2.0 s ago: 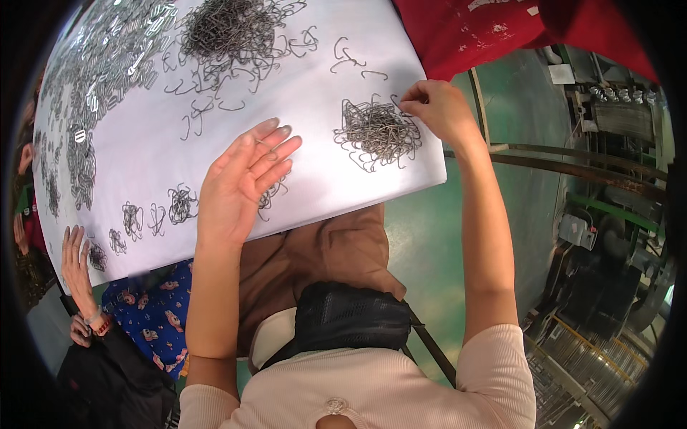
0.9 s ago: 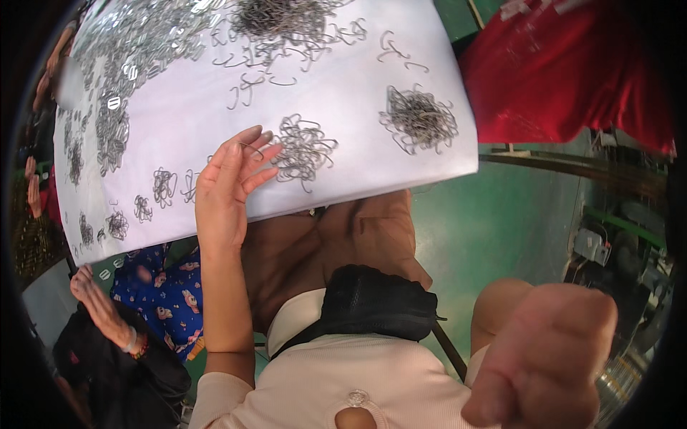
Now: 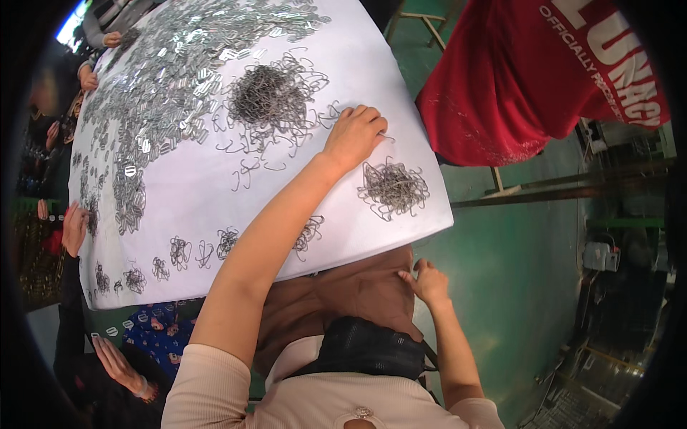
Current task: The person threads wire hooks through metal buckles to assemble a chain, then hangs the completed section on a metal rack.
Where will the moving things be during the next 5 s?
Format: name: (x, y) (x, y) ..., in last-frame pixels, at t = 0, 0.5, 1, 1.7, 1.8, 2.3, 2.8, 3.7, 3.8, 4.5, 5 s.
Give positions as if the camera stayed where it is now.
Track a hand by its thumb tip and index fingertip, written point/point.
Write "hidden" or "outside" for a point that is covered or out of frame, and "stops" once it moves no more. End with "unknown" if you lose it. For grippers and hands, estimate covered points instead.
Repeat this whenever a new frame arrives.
left hand: (381, 139)/(381, 132) (269, 180)/(275, 169) (256, 248)/(250, 233) (268, 251)/(269, 237) (269, 250)/(270, 236) (271, 250)/(272, 235) (274, 250)/(273, 232) (275, 252)/(276, 237) (274, 253)/(276, 238) (221, 83)/(216, 69) (194, 131)/(195, 120)
right hand: (406, 267)/(416, 269) (408, 282)/(412, 281) (379, 165)/(379, 160) (392, 159)/(397, 155) (370, 148)/(370, 143) (313, 124)/(296, 115) (223, 161)/(221, 120) (278, 131)/(275, 128) (281, 141)/(276, 138) (306, 158)/(300, 143) (323, 174)/(316, 164)

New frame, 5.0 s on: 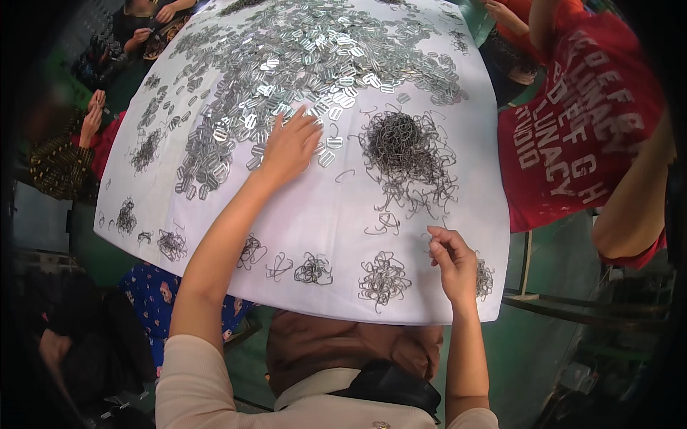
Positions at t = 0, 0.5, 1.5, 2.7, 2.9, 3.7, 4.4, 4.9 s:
chain of metal buckles and wire hooks: hidden hidden hidden (421, 214) (402, 227) (306, 196) (298, 221) (291, 223)
left hand: (317, 137)/(318, 125) (426, 144)/(413, 123) (337, 141)/(334, 131) (332, 154)/(329, 142) (325, 148)/(321, 139) (297, 195)/(297, 184) (283, 220)/(281, 207) (278, 226)/(277, 213)
right hand: (432, 244)/(429, 232) (440, 255)/(438, 244) (440, 252)/(437, 247) (434, 209)/(447, 204) (411, 220)/(423, 214) (382, 171)/(388, 170) (405, 215)/(404, 211) (380, 179)/(377, 175)

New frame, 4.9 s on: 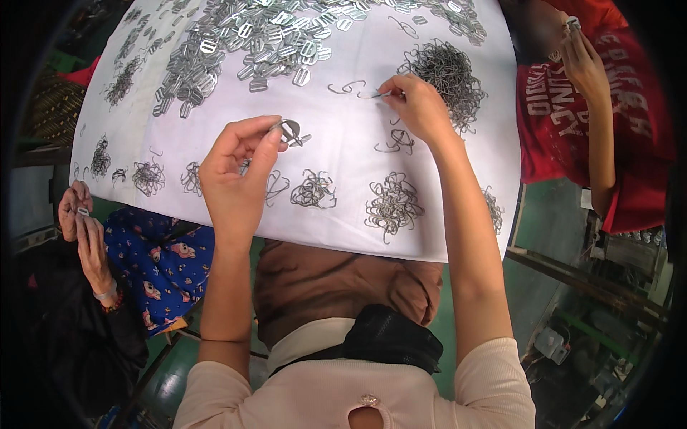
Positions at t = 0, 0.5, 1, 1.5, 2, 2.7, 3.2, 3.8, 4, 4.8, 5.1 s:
chain of metal buckles and wire hooks: (292, 133) (299, 131) (354, 134) (366, 119) (360, 130) (309, 100) (268, 105) (262, 117) (263, 121) (295, 131) (301, 128)
slotted metal buckle: hidden hidden hidden hidden (264, 81) (306, 90) (254, 82) (248, 94) (246, 99) (279, 108) (290, 110)
bent wire hook: (371, 95) (337, 88) (366, 121) hidden hidden hidden hidden hidden hidden hidden hidden
left hand: (275, 136)/(274, 121) (285, 131)/(285, 117) (347, 139)/(343, 117) (325, 113)/(314, 80) (268, 82)/(251, 79) (295, 92)/(299, 64) (240, 81)/(236, 56) (231, 96)/(228, 70) (233, 100)/(229, 74) (265, 110)/(261, 85) (277, 111)/(277, 86)
right hand: (389, 97)/(386, 92) (340, 90)/(348, 89) (371, 120)/(387, 112) (397, 107)/(414, 106) (384, 122)/(405, 119) (321, 124)/(335, 113) (401, 120)/(395, 108) (398, 108)/(399, 101) (397, 106)/(400, 101) (411, 146)/(410, 142) (403, 101)/(405, 99)

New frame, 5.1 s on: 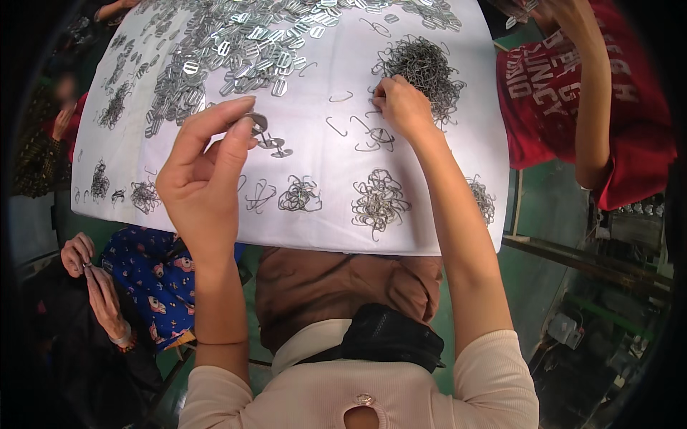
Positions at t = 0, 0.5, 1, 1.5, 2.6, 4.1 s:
chain of metal buckles and wire hooks: (267, 137) (288, 131) (295, 142) (284, 137) (262, 138) (262, 146)
slotted metal buckle: (255, 122) (282, 117) (280, 125) (270, 123) (253, 126) (250, 131)
left hand: (243, 125)/(241, 102) (270, 121)/(276, 95) (268, 128)/(272, 105) (258, 126)/(258, 102) (240, 130)/(238, 105) (235, 137)/(234, 112)
right hand: (381, 100)/(382, 98) (428, 113)/(429, 107) (435, 112)/(430, 101) (414, 94)/(409, 82) (408, 110)/(397, 103) (394, 102)/(396, 96)

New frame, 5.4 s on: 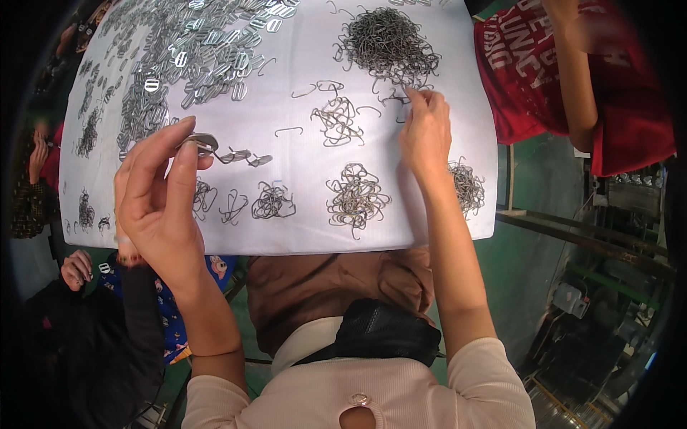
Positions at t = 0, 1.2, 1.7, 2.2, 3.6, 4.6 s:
chain of metal buckles and wire hooks: (228, 153) (224, 162) (236, 161) (250, 153) (310, 95) (331, 96)
slotted metal buckle: (203, 143) (205, 150) (217, 148) (231, 137) hidden hidden
left hand: (185, 148)/(180, 120) (190, 156)/(188, 128) (197, 154)/(194, 125) (218, 143)/(217, 118) (229, 70)/(220, 70) (290, 90)/(287, 73)
right hand: (415, 120)/(409, 96) (416, 109)/(408, 102) (412, 102)/(392, 88) (367, 106)/(368, 103) (359, 75)/(387, 62) (375, 88)/(408, 73)

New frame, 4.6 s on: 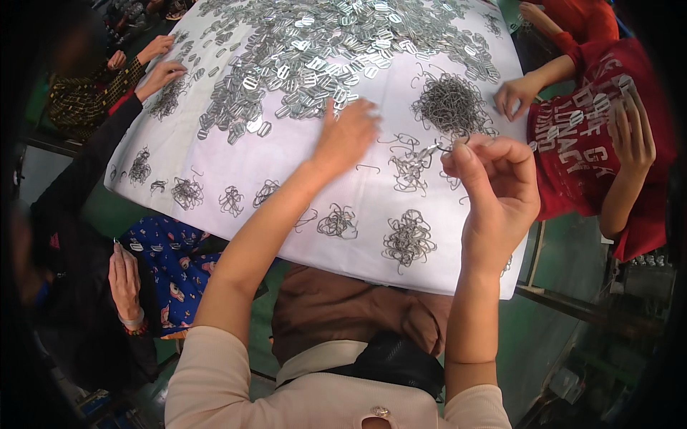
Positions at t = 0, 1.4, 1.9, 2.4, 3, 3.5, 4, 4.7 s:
chain of metal buckles and wire hooks: (432, 151) (382, 165) (379, 160) (378, 123) (330, 131) (324, 135) (347, 157) (402, 194)
slotted metal buckle: hidden hidden (360, 87) (371, 90) (291, 88) (278, 96) (313, 116) (404, 181)
bent wire hook: hidden hidden hidden hidden hidden (481, 173) (472, 167) (424, 190)
left hand: (370, 133)/(371, 117) (318, 95)/(308, 89) (359, 82)/(359, 80) (370, 96)/(371, 77) (271, 91)/(276, 63) (259, 105)/(262, 72) (299, 121)/(302, 90) (390, 191)/(384, 159)
right hand: (461, 153)/(483, 148) (384, 142)/(402, 137) (391, 137)/(407, 136) (389, 133)/(406, 127) (467, 164)/(466, 157) (489, 168)/(487, 160) (475, 164)/(479, 162) (459, 174)/(491, 168)

